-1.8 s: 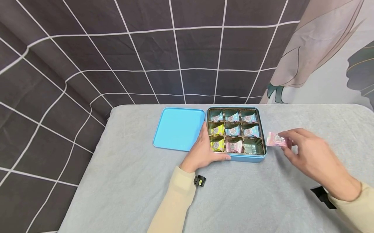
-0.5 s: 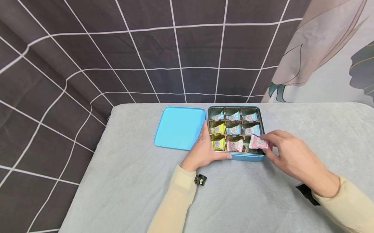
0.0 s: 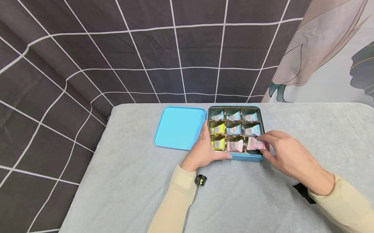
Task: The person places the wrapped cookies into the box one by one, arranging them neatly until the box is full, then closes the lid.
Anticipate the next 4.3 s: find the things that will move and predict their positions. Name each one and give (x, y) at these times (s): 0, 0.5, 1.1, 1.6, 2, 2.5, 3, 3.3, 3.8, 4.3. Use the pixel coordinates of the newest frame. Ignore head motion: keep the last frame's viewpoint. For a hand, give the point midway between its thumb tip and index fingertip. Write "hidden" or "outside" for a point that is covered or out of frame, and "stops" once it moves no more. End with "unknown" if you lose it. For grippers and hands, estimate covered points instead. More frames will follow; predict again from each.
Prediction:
right hand: (264, 146) (263, 145) (259, 146) (256, 147) (257, 146) (258, 146) (258, 146) (258, 146) (257, 139) (247, 140)

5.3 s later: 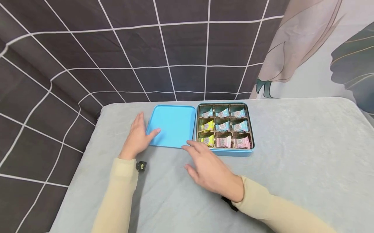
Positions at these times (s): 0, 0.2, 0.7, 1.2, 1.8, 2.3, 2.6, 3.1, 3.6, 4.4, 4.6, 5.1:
blue square tin lid: (171, 126) (171, 126) (171, 126) (171, 126) (171, 126) (169, 125) (166, 124) (158, 127) (157, 124) (167, 119) (172, 119) (180, 118)
left hand: (152, 121) (150, 122) (149, 125) (151, 132) (150, 133) (142, 128) (137, 127) (129, 127) (128, 120) (146, 114) (155, 117) (173, 123)
right hand: (186, 156) (178, 159) (174, 154) (172, 149) (175, 148) (173, 147) (173, 146) (176, 137) (176, 135) (168, 116) (169, 110) (176, 104)

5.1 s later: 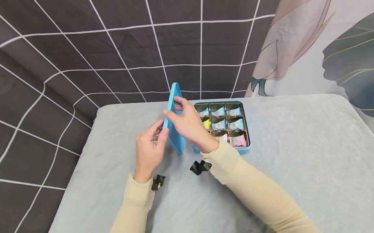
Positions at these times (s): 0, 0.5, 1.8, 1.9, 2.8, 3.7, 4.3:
blue square tin lid: (176, 118) (178, 117) (179, 115) (179, 114) (188, 104) (201, 103) (214, 110)
left hand: (169, 123) (169, 124) (179, 127) (179, 128) (173, 115) (177, 105) (193, 108)
right hand: (171, 104) (175, 105) (176, 109) (176, 108) (210, 91) (231, 97) (241, 106)

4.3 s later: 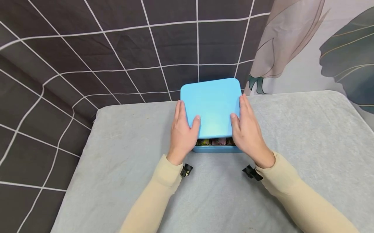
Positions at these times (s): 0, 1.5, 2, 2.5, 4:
blue square tin lid: (212, 109) (218, 121) stops
left hand: (191, 108) (201, 119) (201, 119) (202, 120) (203, 110)

